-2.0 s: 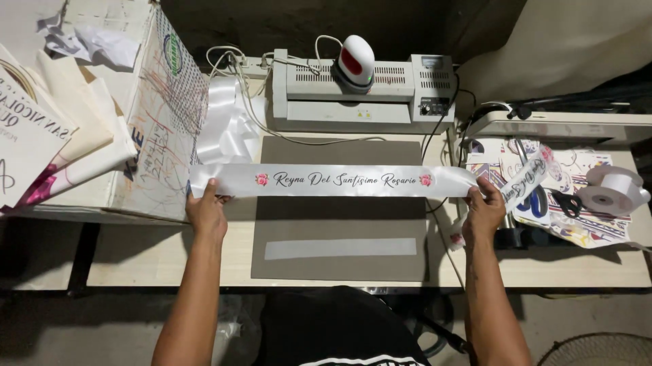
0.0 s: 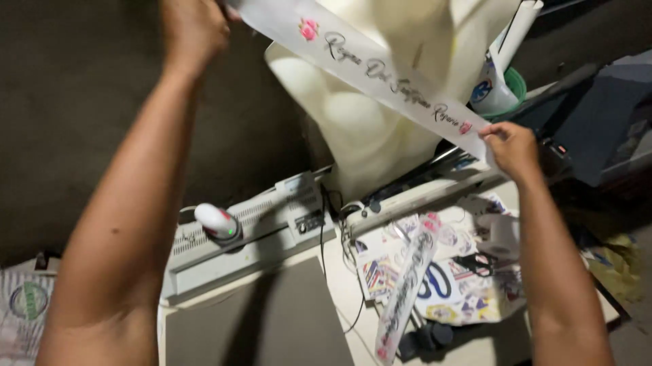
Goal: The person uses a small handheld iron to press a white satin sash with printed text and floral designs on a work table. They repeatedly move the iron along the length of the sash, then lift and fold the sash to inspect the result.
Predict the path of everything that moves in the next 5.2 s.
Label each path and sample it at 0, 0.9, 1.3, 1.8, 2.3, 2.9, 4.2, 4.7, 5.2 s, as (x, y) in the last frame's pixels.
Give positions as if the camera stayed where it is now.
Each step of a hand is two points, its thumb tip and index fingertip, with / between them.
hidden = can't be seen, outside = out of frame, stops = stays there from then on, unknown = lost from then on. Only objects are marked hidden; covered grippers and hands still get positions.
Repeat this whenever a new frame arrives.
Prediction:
white satin sash with printed text and roses: (379, 75) (368, 70) (374, 71) (377, 70) (341, 111) (319, 293) (418, 169) (393, 185) outside
left hand: outside/(232, 16) (276, 13)/outside (273, 16)/outside (276, 20)/outside (153, 109)/(157, 112) (212, 346)/(199, 339) (312, 230)/(313, 222) (271, 260)/(271, 255) (293, 348)/(273, 297)
right hand: (487, 135)/(485, 132) (443, 123)/(437, 120) (445, 123)/(438, 117) (448, 124)/(441, 118) (512, 124)/(513, 110) (450, 216)/(448, 208) (545, 120)/(557, 109) unknown

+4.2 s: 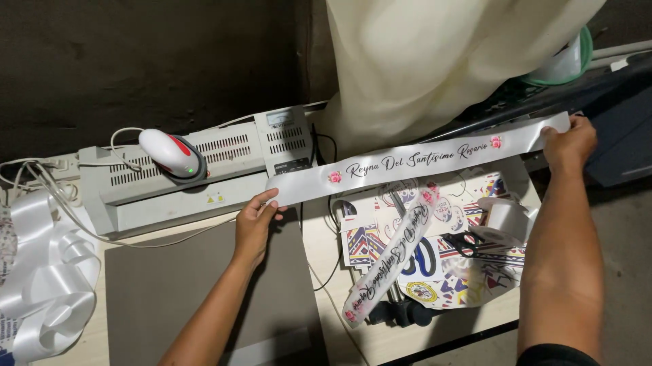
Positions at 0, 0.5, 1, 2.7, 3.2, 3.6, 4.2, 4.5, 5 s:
white satin sash with printed text and roses: (418, 161) (398, 180) outside (312, 154) (301, 151) (299, 165) (310, 164) (274, 169) (277, 158)
left hand: (277, 203)/(279, 192) (221, 233)/(222, 226) outside/(224, 312) (316, 256)/(316, 253) (324, 242)/(324, 236) (322, 239)/(323, 229) (294, 286)/(289, 268) (187, 318)/(187, 312) (67, 285)/(35, 282)

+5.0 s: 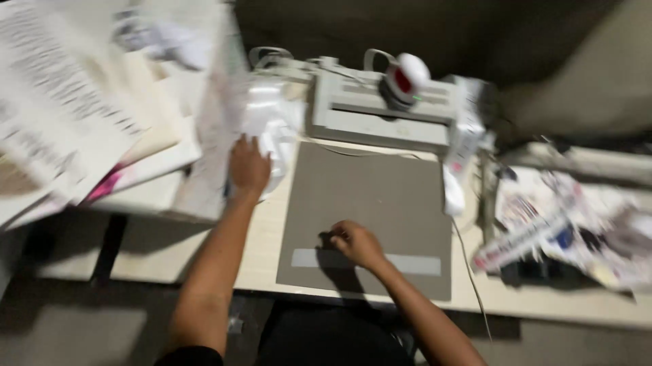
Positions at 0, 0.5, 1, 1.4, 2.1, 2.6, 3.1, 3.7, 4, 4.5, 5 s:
blank white satin ribbon strip: hidden (268, 152) (366, 173) (404, 194) (437, 183) (439, 175) (432, 182) (399, 190) (394, 197) (387, 195) (386, 194)
left hand: (271, 153)/(255, 140) (258, 131)/(255, 129) (362, 197)/(377, 189) (420, 230)/(428, 218) (414, 231)/(396, 183) (432, 198)/(426, 165) (372, 212)/(372, 215) (335, 190)/(333, 194) (335, 197)/(330, 198) (325, 183)/(317, 169) (320, 176)/(317, 177)
right hand: (337, 239)/(338, 229) (365, 232)/(366, 226) (377, 266)/(380, 244) (405, 228)/(445, 186) (437, 183)/(449, 158) (437, 172)/(456, 144) (495, 140)/(510, 118) (481, 191)/(475, 174) (469, 193)/(480, 174) (463, 200)/(464, 189) (461, 201)/(462, 194)

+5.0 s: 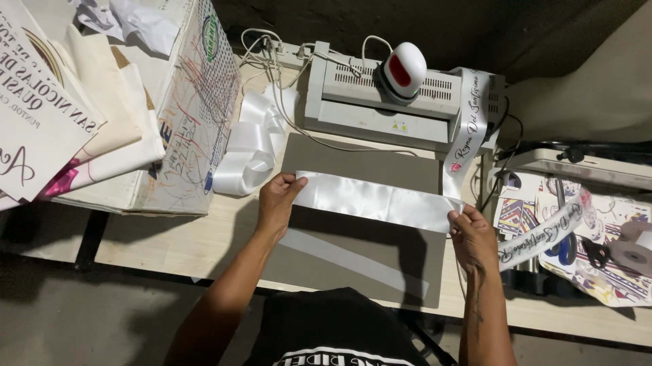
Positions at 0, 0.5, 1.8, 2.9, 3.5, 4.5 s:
blank white satin ribbon strip: (375, 201) (372, 199) (367, 189) (359, 189) (375, 214) (389, 214)
left hand: (305, 180)/(303, 180) (298, 175)/(296, 179) (287, 168)/(285, 173) (281, 171)/(279, 176) (382, 201)/(379, 180) (398, 202)/(389, 205)
right hand: (455, 214)/(457, 205) (453, 207)/(450, 199) (450, 198)/(455, 185) (440, 205)/(445, 184) (400, 218)/(397, 195) (406, 203)/(403, 201)

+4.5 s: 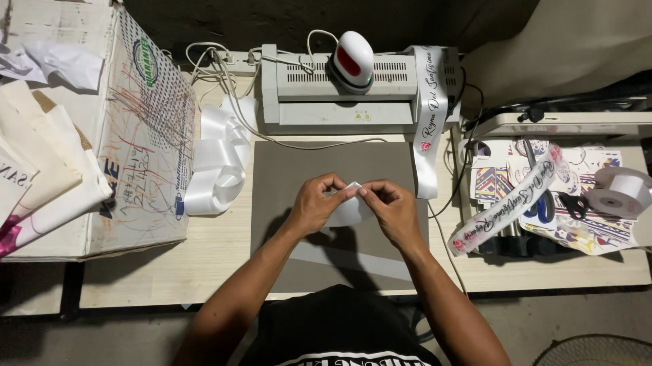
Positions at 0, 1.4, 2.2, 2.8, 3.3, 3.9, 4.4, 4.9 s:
blank white satin ribbon strip: (349, 205) (319, 190) (358, 201) (387, 195) (342, 208) (333, 216) (325, 218) (328, 216)
left hand: (354, 191)/(348, 196) (312, 166)/(312, 169) (353, 201)/(349, 181) (282, 226)/(278, 222) (226, 208)/(220, 204) (222, 213)/(216, 198) (268, 245)/(254, 223) (264, 244)/(253, 222)
right hand: (363, 191)/(361, 189) (376, 210)/(375, 211) (373, 201)/(361, 196) (481, 170)/(471, 158) (448, 204)/(452, 202) (446, 212)/(457, 210) (387, 238)/(399, 219) (395, 236)/(411, 217)

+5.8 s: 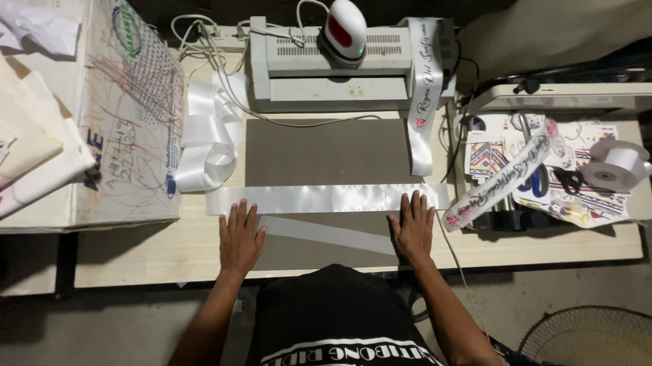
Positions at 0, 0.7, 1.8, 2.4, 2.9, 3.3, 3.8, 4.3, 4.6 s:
right hand: (391, 216)/(406, 195) (395, 211)/(407, 194) (407, 187)/(423, 189) (410, 186)/(424, 186) (412, 188)/(426, 183) (389, 217)/(399, 201) (384, 221)/(398, 199) (384, 221)/(399, 199) (393, 216)/(410, 197)

